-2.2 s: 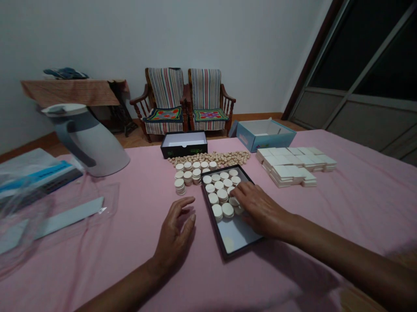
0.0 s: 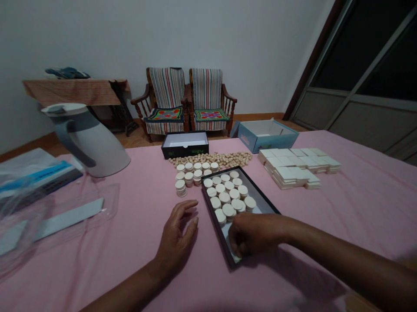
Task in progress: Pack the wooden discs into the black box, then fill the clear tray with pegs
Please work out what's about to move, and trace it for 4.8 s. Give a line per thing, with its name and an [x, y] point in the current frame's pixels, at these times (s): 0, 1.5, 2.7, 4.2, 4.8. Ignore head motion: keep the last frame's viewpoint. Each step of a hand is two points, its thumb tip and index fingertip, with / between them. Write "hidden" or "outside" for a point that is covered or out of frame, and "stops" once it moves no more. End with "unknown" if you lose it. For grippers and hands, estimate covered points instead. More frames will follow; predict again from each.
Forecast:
shallow black box: [238, 212] [238, 212] [238, 212] [228, 222] [228, 220]
single wooden disc: [236, 255] [226, 213] hidden hidden hidden
left hand: [195, 218]/[197, 204] [197, 220]/[201, 209] [203, 233]/[208, 215] [178, 239]/[186, 241] [188, 225]/[194, 226]
right hand: [247, 251]/[240, 257] [232, 214]/[231, 213] [250, 177]/[249, 172] [262, 186]/[260, 191] [255, 206]/[262, 214]

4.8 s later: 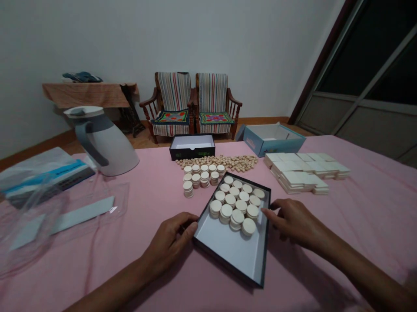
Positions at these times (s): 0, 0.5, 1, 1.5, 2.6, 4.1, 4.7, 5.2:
shallow black box: [236, 222] [254, 223] [261, 252] [226, 232] stops
stack of wooden discs: hidden hidden hidden [219, 170] [219, 170] [220, 172] [222, 171] [237, 209]
left hand: [198, 224]/[202, 225] [216, 232]/[218, 213] [211, 256]/[207, 208] [193, 285]/[186, 225] [157, 226]/[161, 210] [163, 224]/[166, 211] stops
right hand: [262, 208]/[269, 217] [279, 211]/[278, 217] [270, 210]/[271, 220] [224, 196]/[226, 204] [220, 180]/[217, 175] [223, 178]/[221, 173] [224, 176]/[223, 171] [246, 214]/[238, 207]

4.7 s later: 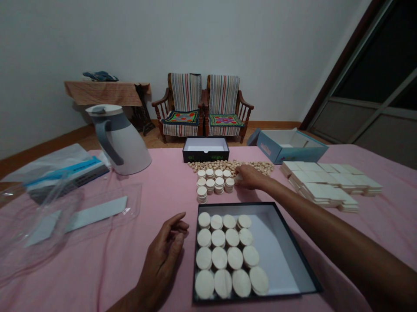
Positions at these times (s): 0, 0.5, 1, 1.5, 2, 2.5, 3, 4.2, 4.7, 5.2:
stack of wooden discs: [238, 178] [260, 223] [265, 249] [275, 275] [277, 283] stops
short stack of wooden discs: hidden [239, 182] [239, 182] [239, 182] [239, 182] [237, 179] [237, 179] [279, 269] [278, 279] [278, 279]
left hand: [181, 232]/[182, 218] [183, 232]/[183, 217] [185, 233]/[186, 216] [187, 233]/[188, 219] [187, 235]/[187, 220] [184, 234]/[186, 220] [185, 235]/[186, 222] [193, 251]/[196, 227] [193, 246]/[194, 227] [192, 244]/[195, 226]
right hand: [239, 183]/[238, 178] [271, 230]/[260, 221] [279, 260]/[263, 245] [290, 276]/[274, 275] [283, 263]/[282, 279] [241, 182]/[238, 180] [236, 183]/[235, 182] [289, 273]/[278, 263] [293, 281]/[284, 286] [260, 204]/[253, 204]

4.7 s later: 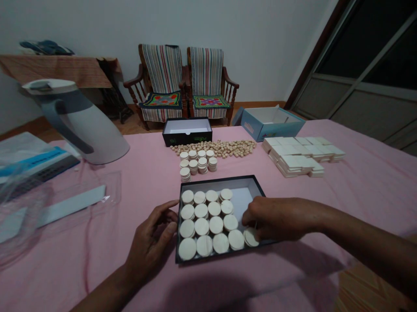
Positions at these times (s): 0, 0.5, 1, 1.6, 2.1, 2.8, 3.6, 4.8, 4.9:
stack of wooden discs: [212, 164] [212, 164] [211, 165] [211, 164] [214, 161] [241, 204] [241, 214] [242, 220] [242, 220]
right hand: [263, 235]/[256, 240] [238, 178]/[232, 178] [211, 171]/[213, 167] [210, 169]/[213, 163] [215, 168]/[218, 163] [250, 216]/[242, 207] [253, 224]/[241, 214] [233, 172]/[225, 170] [225, 164]/[216, 155]

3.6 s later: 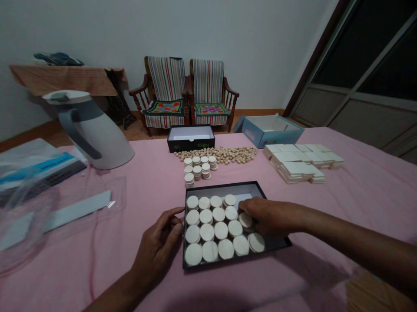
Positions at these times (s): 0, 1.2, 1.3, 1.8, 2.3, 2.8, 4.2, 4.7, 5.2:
stack of wooden discs: [212, 162] [212, 162] [212, 162] [211, 161] [211, 163] [212, 166] [238, 199] [241, 204] [241, 206]
right hand: [257, 229]/[245, 220] [237, 178]/[229, 175] [229, 170]/[220, 162] [210, 169]/[210, 163] [213, 172]/[212, 167] [215, 173]/[213, 170] [250, 209]/[238, 204] [253, 215]/[241, 207] [254, 214]/[240, 208]

